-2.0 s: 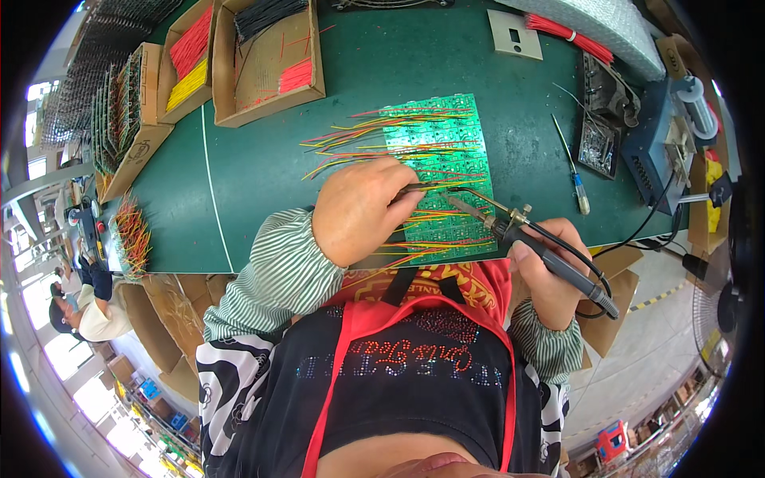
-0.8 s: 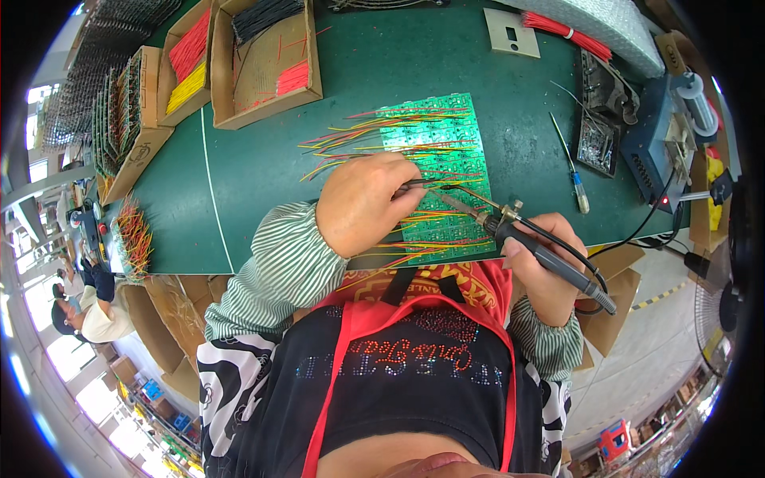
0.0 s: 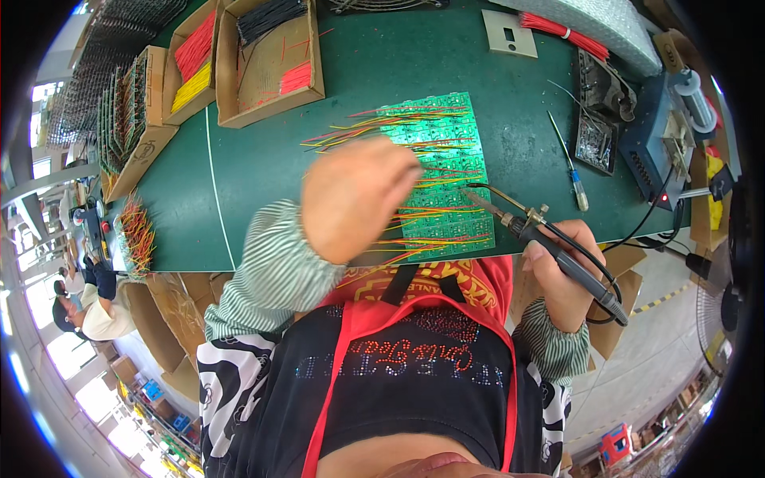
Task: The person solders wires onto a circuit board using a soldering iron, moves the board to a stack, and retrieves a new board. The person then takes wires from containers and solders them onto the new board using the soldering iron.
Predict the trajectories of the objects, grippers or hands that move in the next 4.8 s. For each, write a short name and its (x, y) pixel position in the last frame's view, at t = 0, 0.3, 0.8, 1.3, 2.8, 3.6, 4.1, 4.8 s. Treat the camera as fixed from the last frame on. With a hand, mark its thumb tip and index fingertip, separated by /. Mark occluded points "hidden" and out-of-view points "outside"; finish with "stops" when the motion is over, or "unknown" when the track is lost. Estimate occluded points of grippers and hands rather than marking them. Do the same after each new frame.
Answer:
soldering iron with solder feed tube: (551, 251) (552, 248) (550, 245) (560, 250) (572, 254) (516, 283) (511, 275) (525, 281)
bunch of black wires: (423, 182) (429, 181) (430, 180) (401, 162) (450, 175) (385, 227) (387, 223) (334, 173)
left hand: (412, 176)/(404, 168) (437, 188)/(429, 179) (436, 189)/(429, 179) (409, 165)/(402, 155) (456, 185)/(446, 178) (394, 232)/(391, 222) (396, 227)/(390, 217) (354, 196)/(349, 186)
right hand: (530, 249)/(542, 235) (528, 244)/(538, 233) (525, 241)/(538, 230) (540, 247)/(553, 234) (552, 247)/(563, 236) (491, 278)/(503, 266) (485, 272)/(498, 259) (501, 277)/(515, 265)

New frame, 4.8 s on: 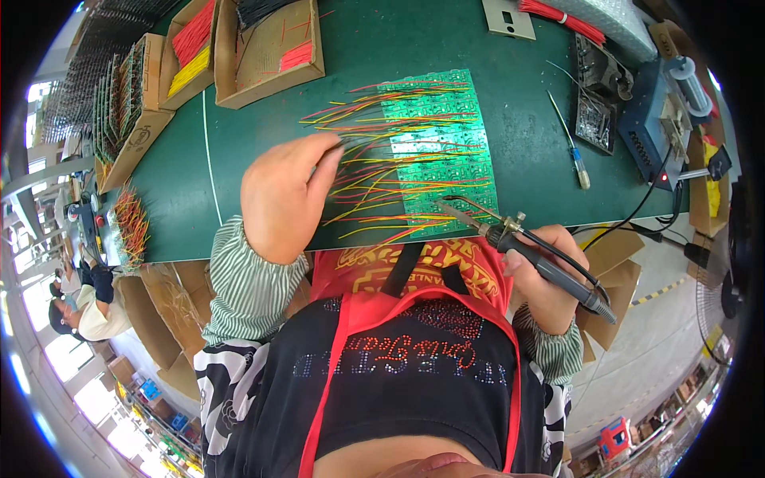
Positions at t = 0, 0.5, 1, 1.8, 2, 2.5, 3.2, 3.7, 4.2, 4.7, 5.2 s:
soldering iron with solder feed tube: (532, 258) (538, 255) (536, 252) (554, 255) (552, 251) (560, 255) (573, 257) (569, 252) (573, 263) (528, 290) (520, 283)
bunch of black wires: (335, 147) (412, 193) (416, 192) (438, 189) (440, 187) (442, 186) (468, 183) (470, 182) (463, 183) (396, 230) (391, 231)
left hand: (354, 170)/(350, 161) (423, 200)/(413, 191) (424, 200)/(415, 191) (442, 198)/(434, 190) (446, 196)/(436, 189) (445, 196)/(436, 189) (469, 191)/(463, 182) (470, 193)/(464, 183) (466, 189)/(458, 179) (400, 236)/(396, 227) (398, 237)/(390, 228)
right hand: (507, 255)/(521, 242) (515, 252)/(526, 241) (513, 249)/(525, 238) (533, 252)/(544, 241) (531, 250)/(542, 239) (539, 252)/(551, 241) (555, 251)/(565, 240) (549, 247)/(560, 237) (556, 261)/(567, 250) (505, 287)/(517, 275) (496, 280)/(507, 269)

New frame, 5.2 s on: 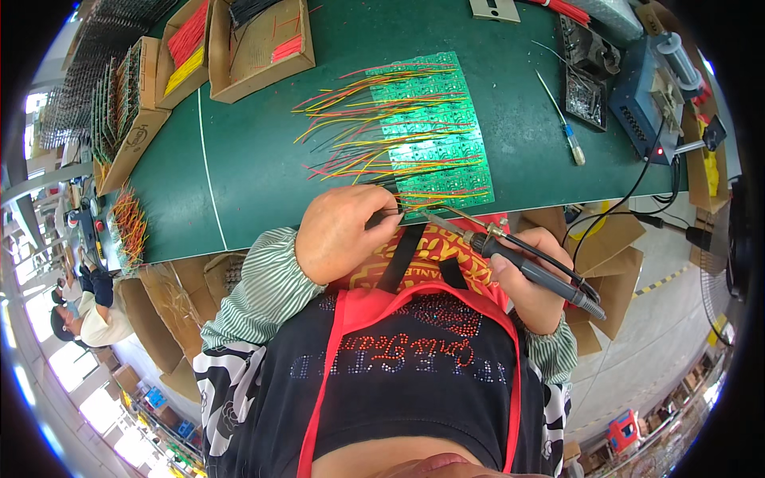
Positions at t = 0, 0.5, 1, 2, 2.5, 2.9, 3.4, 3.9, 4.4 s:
soldering iron with solder feed tube: (520, 262) (521, 259) (532, 263) (543, 261) (553, 263) (556, 261) (555, 258) (557, 259) (567, 259)
bunch of black wires: (386, 214) (387, 214) (341, 159) (417, 209) (429, 203) (439, 199) (436, 200) (432, 200) hidden
left hand: (393, 220)/(386, 211) (393, 221)/(385, 212) (352, 174)/(344, 167) (421, 216)/(411, 209) (366, 171)/(362, 161) (443, 209)/(434, 201) unknown
right hand: (494, 259)/(506, 248) (494, 258)/(507, 247) (508, 263)/(520, 249) (519, 261)/(530, 247) (531, 263)/(541, 249) (537, 260)/(546, 246) (533, 258)/(542, 243) (537, 259)/(546, 244) (550, 257)/(559, 246)

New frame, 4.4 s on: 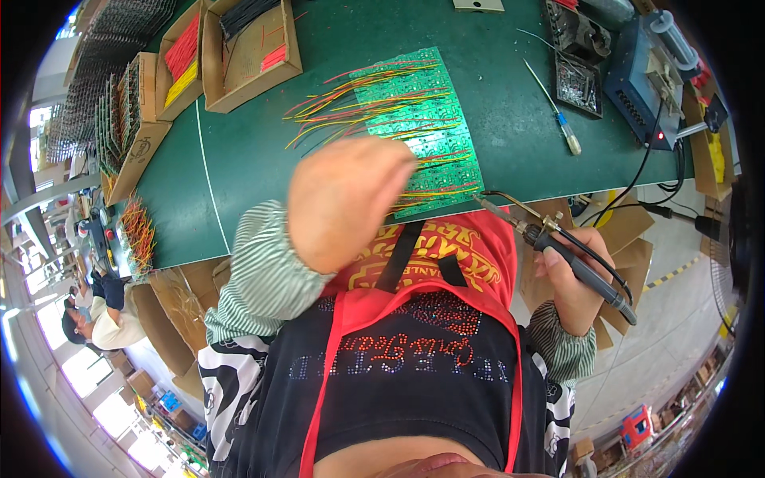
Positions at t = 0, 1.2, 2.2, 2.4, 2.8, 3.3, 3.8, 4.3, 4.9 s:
soldering iron with solder feed tube: (564, 253) (574, 250) (560, 180) (558, 167) (548, 147) (548, 154) (547, 149) (546, 142) (454, 93)
bunch of short red wires: hidden hidden (273, 61) (273, 61) (274, 52) (263, 40) (259, 29) (254, 24) (450, 178)
left hand: (406, 171)/(403, 161) (455, 200)/(447, 194) (256, 44)/(251, 43) (278, 55)/(273, 51) (275, 55)/(271, 52) (270, 47)/(269, 46) (268, 34)/(272, 34) (262, 31)/(267, 29) (442, 190)/(447, 183)
right hand: (545, 252)/(556, 240) (556, 246)/(567, 235) (543, 176)/(552, 161) (539, 163)/(550, 148) (531, 147)/(542, 132) (533, 154)/(542, 137) (538, 145)/(542, 131) (532, 142)/(543, 125) (430, 101)/(446, 74)

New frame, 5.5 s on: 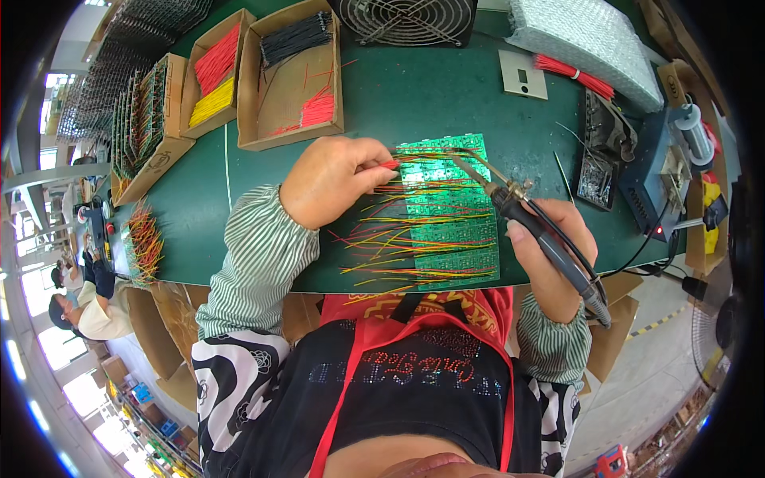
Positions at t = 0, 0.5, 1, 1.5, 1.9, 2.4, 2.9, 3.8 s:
soldering iron with solder feed tube: (534, 229) (519, 226) (511, 219) (514, 219) (535, 223) (532, 221) (539, 219) (548, 221)
bunch of short red wires: (388, 165) (390, 169) (388, 168) (388, 168) (379, 158) (419, 164) (421, 162) (443, 160)
left hand: (386, 175)/(383, 169) (398, 177)/(394, 171) (397, 175)/(392, 170) (400, 175)/(392, 171) (388, 166)/(381, 160) (423, 171)/(414, 166) (425, 170)/(413, 166) (446, 168)/(435, 163)
right hand: (515, 225)/(530, 206) (495, 221)/(505, 205) (486, 218)/(497, 202) (489, 218)/(498, 202) (510, 218)/(521, 205) (508, 216)/(518, 204) (515, 212)/(525, 202) (527, 213)/(535, 203)

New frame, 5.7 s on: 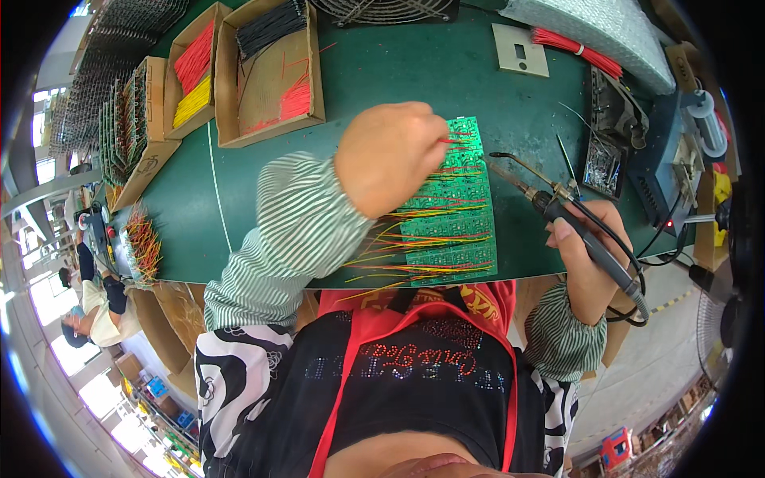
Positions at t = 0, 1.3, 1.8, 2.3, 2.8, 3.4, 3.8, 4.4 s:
soldering iron with solder feed tube: (575, 228) (529, 246) (546, 250) (540, 244) (557, 250) (558, 247) (568, 250) (574, 246)
bunch of short red wires: (446, 141) (380, 191) (417, 184) (416, 183) (420, 170) (442, 182) (438, 166) (464, 176)
left hand: (445, 152)/(437, 143) (386, 195)/(380, 188) (418, 192)/(409, 187) (420, 190)/(410, 185) (422, 181)/(413, 174) (441, 187)/(430, 182) (436, 176)/(430, 170) (465, 184)/(454, 177)
right hand: (559, 225)/(569, 212) (504, 244)/(515, 227) (518, 245)/(528, 232) (513, 240)/(523, 226) (534, 246)/(545, 231) (535, 241)/(545, 228) (548, 247)/(558, 232) (551, 242)/(561, 229)

